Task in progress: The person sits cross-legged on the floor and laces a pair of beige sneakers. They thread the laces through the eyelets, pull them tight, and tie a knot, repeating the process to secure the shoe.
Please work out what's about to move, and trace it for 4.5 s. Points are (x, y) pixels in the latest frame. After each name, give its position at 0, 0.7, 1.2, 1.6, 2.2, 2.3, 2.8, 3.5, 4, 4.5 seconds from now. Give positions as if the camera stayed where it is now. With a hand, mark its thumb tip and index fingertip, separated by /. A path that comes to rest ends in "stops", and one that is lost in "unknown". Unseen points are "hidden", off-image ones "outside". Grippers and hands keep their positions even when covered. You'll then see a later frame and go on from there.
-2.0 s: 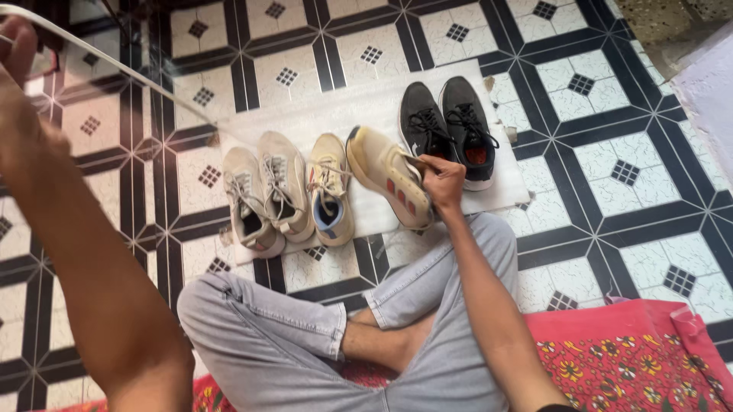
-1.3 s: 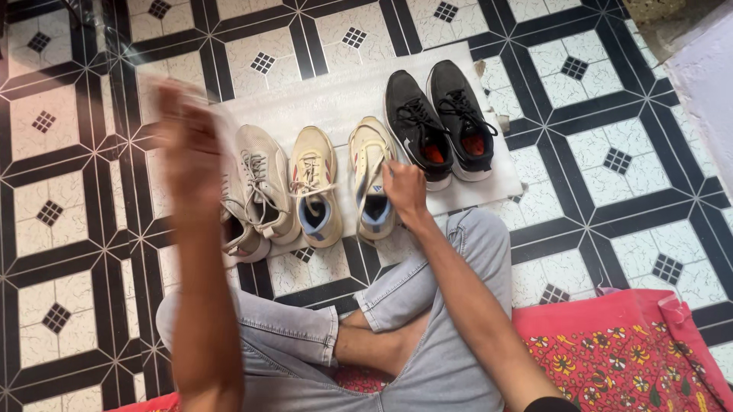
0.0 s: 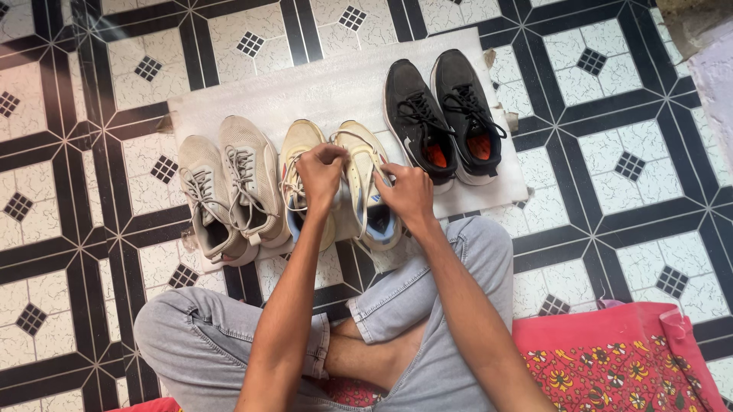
white shoelace: (360, 158) (356, 157) (353, 156) (353, 156) (354, 159) (354, 160) (354, 161) (358, 161) (352, 167) (357, 185)
left hand: (339, 154)/(343, 148) (357, 167)/(344, 150) (348, 186)/(338, 155) (346, 182)/(336, 146) (357, 196)/(339, 146) (349, 197)/(333, 145) (347, 201)/(338, 144) (368, 188)/(336, 143) (351, 186)/(322, 147) (343, 193)/(318, 149)
right hand: (376, 174)/(381, 164) (373, 176)/(380, 166) (378, 188)/(357, 163) (373, 189)/(354, 174) (362, 182)/(360, 172) (361, 191)/(356, 178) (357, 176)/(357, 173) (360, 169)/(364, 167) (358, 182)/(362, 177) (359, 238)/(353, 182)

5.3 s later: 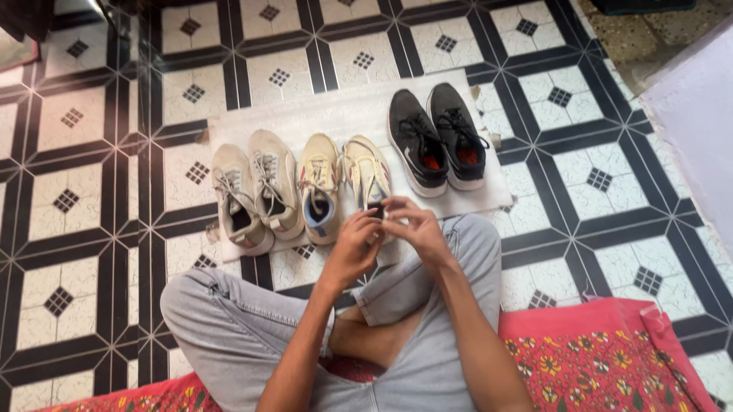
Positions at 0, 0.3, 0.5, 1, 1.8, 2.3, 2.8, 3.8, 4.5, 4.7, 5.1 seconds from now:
white shoelace: (373, 204) (363, 206) (363, 209) (351, 204) (362, 218) (368, 225) (368, 228) (389, 237) (389, 287) (386, 288) (383, 287)
left hand: (373, 238)/(382, 225) (356, 220)/(355, 205) (357, 227)/(363, 226) (315, 216)/(318, 208) (350, 238)/(354, 234) (360, 245)/(367, 245) (368, 251)/(373, 250) (402, 302)/(405, 297) outside (363, 389)/(365, 385) (335, 164)/(334, 162)
right hand: (386, 228)/(385, 224) (372, 224)/(373, 219) (364, 242)/(366, 233) (355, 255)/(369, 253) (384, 231)/(381, 228) (373, 243)/(371, 245) (375, 244)/(372, 244) (363, 212)/(373, 210) (359, 216)/(365, 212) (364, 232)/(367, 215) (406, 198)/(389, 189)

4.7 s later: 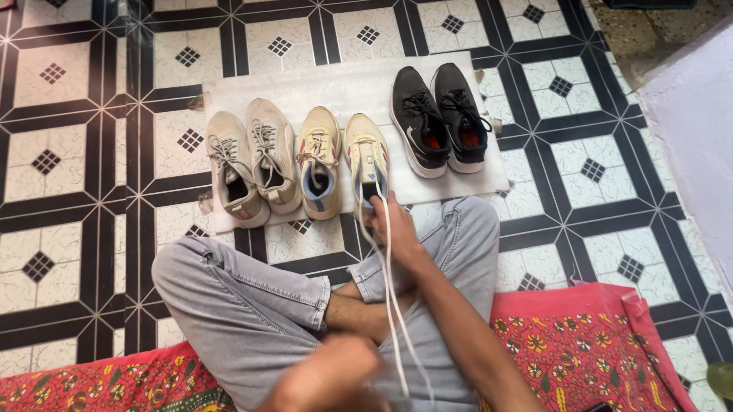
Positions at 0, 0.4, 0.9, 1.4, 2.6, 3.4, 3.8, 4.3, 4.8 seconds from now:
white shoelace: (388, 275) (387, 273) (385, 266) (385, 264) (386, 260) (382, 264) (384, 259) (385, 265) (382, 270)
left hand: (367, 373)/(369, 368) (345, 147)/(343, 145) (362, 146)/(357, 144) (366, 142)/(359, 138) (361, 154)/(361, 141) (362, 160)/(351, 126) (370, 158)/(369, 143) (382, 158)/(375, 157) (378, 142)/(368, 151)
right hand: (369, 218)/(372, 201) (413, 186)/(396, 176) (370, 171)/(374, 159) (371, 167)/(371, 159) (367, 163)/(368, 165) (366, 167)/(366, 163) (379, 166)/(394, 147) (386, 165)/(393, 157) (379, 170)/(387, 159)

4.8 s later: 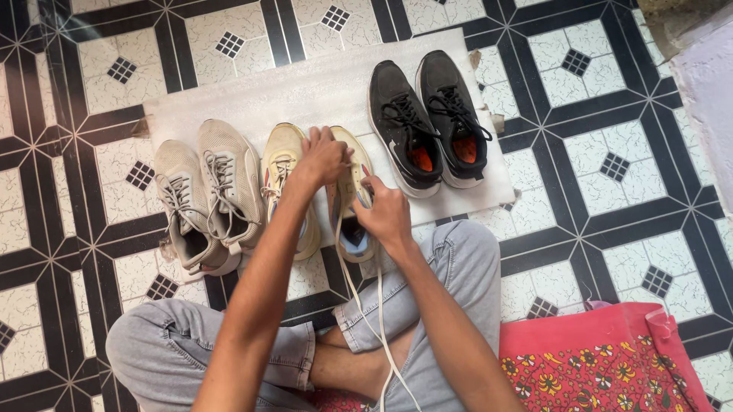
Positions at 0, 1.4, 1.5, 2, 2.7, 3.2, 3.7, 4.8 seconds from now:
left hand: (353, 151)/(343, 160) (355, 180)/(350, 175) (356, 180)/(352, 176) (355, 186)/(351, 182) (347, 172)/(355, 162) (346, 164)/(349, 164) (340, 164)/(346, 159) (350, 163)/(350, 161)

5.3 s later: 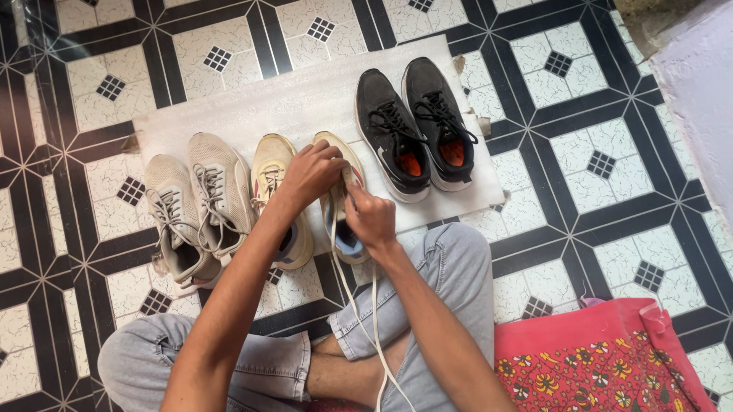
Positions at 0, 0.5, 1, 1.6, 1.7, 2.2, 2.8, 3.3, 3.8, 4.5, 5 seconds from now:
cream sneaker with blue lining: (342, 197) (346, 198) (347, 193) (344, 180) (346, 177) (345, 183) stops
white shoelace: (368, 293) (369, 297) (372, 296) (372, 295) (374, 297) (372, 311) (369, 298) (345, 398) (339, 391) (307, 314) (328, 309)
left hand: (341, 170)/(345, 163) (350, 189)/(340, 183) (352, 199)/(354, 193) (355, 207)/(351, 197) (354, 219)/(353, 206) (356, 280)/(332, 255) (363, 293)/(377, 289) outside outside (308, 336)/(329, 338) (304, 403)/(313, 411)
right hand: (350, 196)/(349, 184) (352, 190)/(354, 182) (359, 189)/(359, 180) (361, 180)/(361, 169) (361, 175)/(362, 165) (358, 232)/(381, 206) (384, 328)/(376, 328) outside outside outside (343, 256)/(335, 259)

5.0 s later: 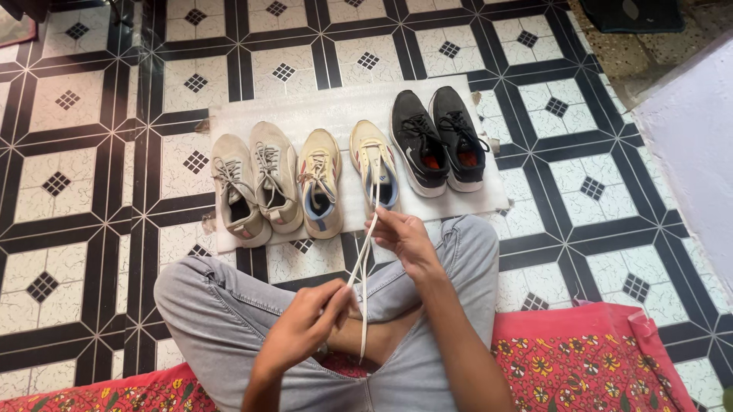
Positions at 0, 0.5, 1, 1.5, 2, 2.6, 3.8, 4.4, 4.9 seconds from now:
cream sneaker with blue lining: (374, 168) (374, 168) (374, 168) (374, 168) (374, 168) (375, 202) stops
white shoelace: (366, 246) (369, 224) (365, 227) (375, 227) (375, 223) (366, 245) (365, 257) stops
left hand: (349, 291)/(351, 308) (252, 271)/(267, 278) (308, 241)/(312, 235) (355, 219)/(359, 214) (370, 189)/(369, 185) (362, 196)/(359, 186) (360, 192)/(359, 185) stops
right hand: (382, 210)/(372, 218) (407, 202)/(397, 207) (384, 212)/(384, 216) (368, 219)/(362, 214) (385, 195)/(380, 198) (388, 181)/(386, 184) (370, 195)/(373, 195) stops

